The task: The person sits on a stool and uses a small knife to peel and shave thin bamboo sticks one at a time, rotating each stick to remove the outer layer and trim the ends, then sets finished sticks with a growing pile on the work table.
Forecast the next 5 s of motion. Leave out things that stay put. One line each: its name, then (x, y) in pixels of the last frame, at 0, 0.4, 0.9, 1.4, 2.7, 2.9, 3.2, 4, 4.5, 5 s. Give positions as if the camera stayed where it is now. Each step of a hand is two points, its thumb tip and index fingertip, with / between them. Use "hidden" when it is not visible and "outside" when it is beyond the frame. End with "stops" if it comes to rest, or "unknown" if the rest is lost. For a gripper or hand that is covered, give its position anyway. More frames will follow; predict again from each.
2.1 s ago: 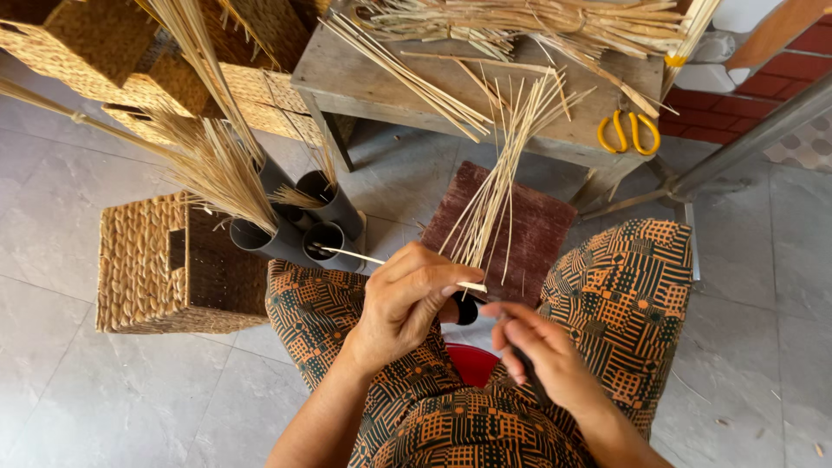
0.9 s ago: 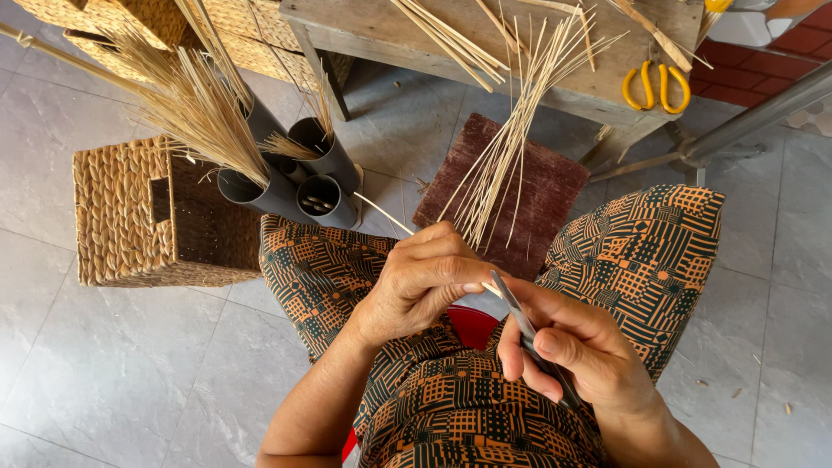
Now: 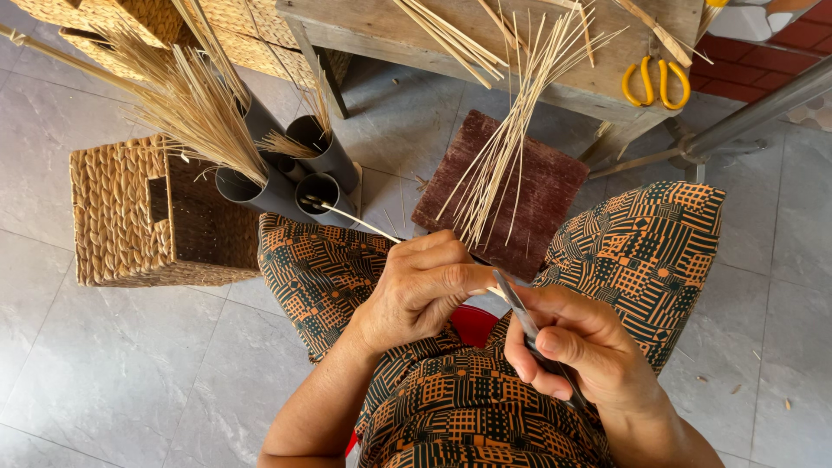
small knife with black handle: (534, 335) (533, 335) (540, 312) (527, 301) (572, 193) (603, 158) (631, 129) (652, 90) (649, 86) (579, 177)
thin bamboo stick: (416, 248) (410, 257) (417, 256) (421, 259) (584, 163) (597, 161) (584, 181) (541, 206) (533, 208) (521, 132)
left hand: (486, 289)/(493, 279) (487, 295)/(490, 289) (478, 283)/(486, 274) (483, 282)/(492, 273) (493, 322)/(478, 346) (482, 330)/(461, 352) (462, 339)/(430, 355) (425, 347)/(398, 363) (415, 347)/(389, 359) (440, 290)/(442, 307)
right hand: (552, 335)/(517, 290) (552, 330)/(516, 302) (558, 308)/(532, 277) (538, 297)/(515, 274) (566, 211)/(574, 184) (592, 181)/(604, 152) (624, 148)/(633, 119) (647, 102)/(659, 73) (645, 95)/(657, 66) (560, 146)/(545, 141)

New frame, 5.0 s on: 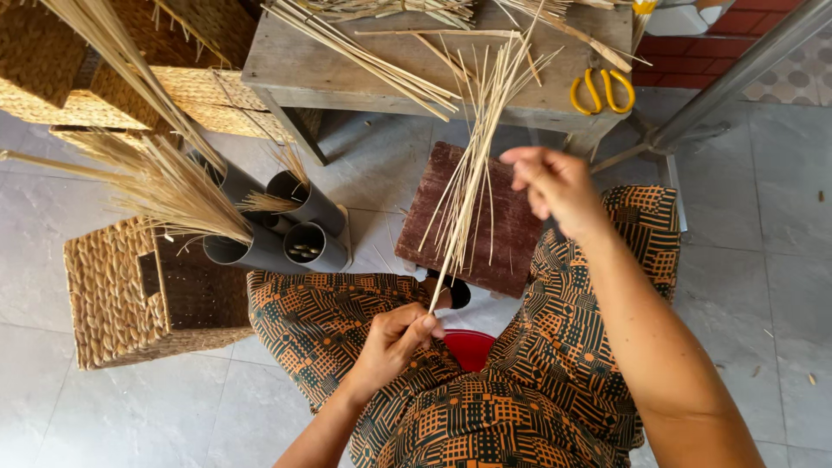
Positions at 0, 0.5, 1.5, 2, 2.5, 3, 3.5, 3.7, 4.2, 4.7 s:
small knife with black handle: (546, 189) (516, 213) (501, 217) (602, 174) (590, 190) (484, 250) (516, 329) (501, 325) (508, 349) (510, 353)
thin bamboo stick: (482, 156) (493, 151) (475, 165) (603, 144) (588, 155) (464, 254) (418, 260) (414, 263) (416, 266) (408, 261)
thin split bamboo strip: hidden hidden (469, 179) (506, 159) (540, 150) stops
left hand: (431, 319)/(437, 335) (470, 291)/(474, 282) (463, 278)/(472, 288) (489, 244)/(489, 239) (511, 221)/(504, 202) (491, 322)/(512, 306) (464, 281)/(471, 271) (468, 292)/(469, 280) (458, 305)/(459, 297) (458, 310)/(460, 296)
right hand: (521, 163)/(508, 160) (484, 190)/(473, 192) (466, 203)/(453, 197) (593, 143)/(587, 130) (574, 161)/(566, 147) (471, 233)/(443, 237) (533, 328)/(499, 265) (506, 330)/(478, 275) (513, 333)/(469, 292) (516, 341)/(473, 300)

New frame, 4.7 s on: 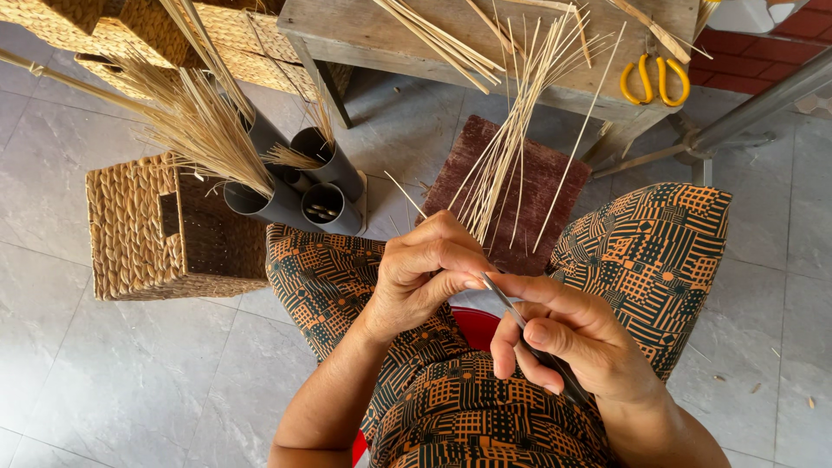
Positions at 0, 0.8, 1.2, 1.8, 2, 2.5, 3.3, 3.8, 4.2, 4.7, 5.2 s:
small knife with black handle: (530, 335) (533, 335) (533, 336) (529, 320) (528, 319) (527, 315) (506, 280) (505, 261) (548, 207) (583, 160) (550, 183)
thin bamboo stick: (438, 230) (426, 228) (425, 231) (426, 246) (426, 247) (431, 248) (489, 204) (542, 138) (559, 144) (575, 155) (540, 171)
left hand: (484, 286)/(486, 272) (489, 287)/(487, 274) (489, 292)/(487, 279) (490, 284)/(491, 272) (485, 283)/(481, 271) (481, 279)/(482, 270) (462, 281)/(441, 251) (480, 289)/(463, 306) (479, 310)/(464, 327) (478, 321)/(463, 339) (523, 209)/(537, 224)
right hand: (538, 324)/(499, 277) (539, 325)/(506, 282) (545, 323)/(507, 286) (539, 304)/(512, 275) (533, 304)/(499, 274) (532, 302)/(510, 279) (507, 299)/(514, 269) (498, 271)/(511, 240) (533, 212)/(545, 181) (574, 171)/(579, 142) (539, 192)/(546, 157)

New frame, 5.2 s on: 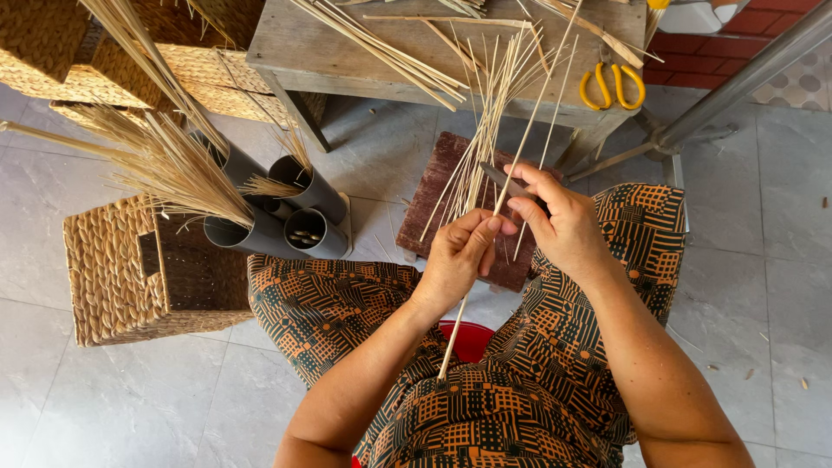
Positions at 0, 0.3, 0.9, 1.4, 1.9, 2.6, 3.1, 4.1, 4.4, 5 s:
small knife with black handle: (520, 192) (548, 157) (565, 130) (600, 150) (519, 203) (521, 202) (513, 207) (525, 201) (518, 200) (562, 166)
thin bamboo stick: (510, 182) (511, 217) (487, 252) (453, 251) (493, 202) (470, 206) (469, 208) (444, 163) (491, 182) (411, 170)
thin split bamboo strip: hidden hidden hidden hidden hidden (499, 201) (513, 196) (519, 197) (519, 185) (555, 158)
left hand: (497, 220)/(513, 233) (494, 249)/(508, 266) (473, 284)/(484, 297) (444, 290)/(461, 297) (483, 253)/(487, 243) (461, 246)/(472, 250) (467, 246)/(471, 248) (450, 269)/(451, 270) (465, 294)/(465, 294) (400, 264)/(402, 237)
right hand: (511, 202)/(513, 168) (542, 166)/(543, 137) (561, 141)/(564, 115) (600, 115)/(586, 105) (488, 190)/(487, 198) (490, 185)/(479, 183) (481, 189)/(471, 192) (492, 180)/(480, 184) (480, 182)/(474, 184) (535, 118)/(531, 125)

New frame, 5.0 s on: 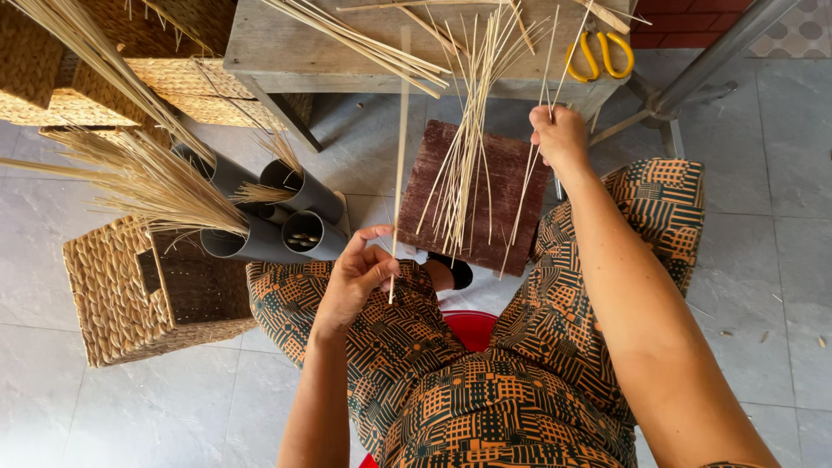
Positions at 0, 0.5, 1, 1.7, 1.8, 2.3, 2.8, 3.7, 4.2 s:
small knife with black handle: (554, 143) (548, 125) (498, 188) (475, 311) stops
thin bamboo stick: (399, 162) (363, 232) (402, 258) (431, 261) (430, 262) (432, 261) stops
left hand: (398, 258)/(397, 231) (369, 257)/(367, 247) (403, 262)/(397, 251) (432, 265)/(423, 250) (432, 266)/(424, 251) (432, 266)/(427, 251) (429, 267)/(430, 248) (446, 271)/(437, 258) (446, 269)/(436, 256)
right hand: (522, 96)/(519, 104) (521, 96)/(536, 99) (495, 158)/(470, 136) (482, 290)/(447, 248) stops

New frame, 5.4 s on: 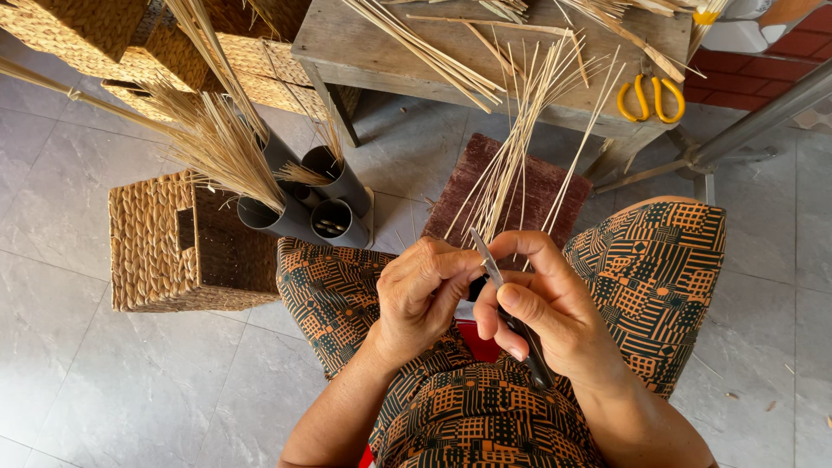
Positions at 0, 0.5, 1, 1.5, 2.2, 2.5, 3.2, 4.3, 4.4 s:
small knife with black handle: (508, 307) (510, 306) (509, 309) (511, 310) (491, 276) (532, 234) (544, 226) (640, 138) (639, 137)
thin bamboo stick: (480, 263) (481, 261) (485, 261) (486, 259) (546, 141) (577, 152) (552, 185) (511, 264) (508, 263)
left hand: (478, 269)/(477, 260) (484, 270)/(479, 255) (480, 263)/(480, 249) (474, 259)/(474, 245) (455, 289)/(462, 312) (456, 306)/(455, 332) (475, 275)/(503, 293) (466, 316)/(474, 341) (463, 315)/(473, 337)
right hand: (511, 287)/(490, 251) (513, 286)/(492, 253) (507, 283)/(486, 250) (504, 281)/(483, 251) (481, 287)/(500, 257) (519, 241)/(527, 213) (528, 232)/(534, 202) (629, 147)/(634, 130) (628, 146)/(636, 129)

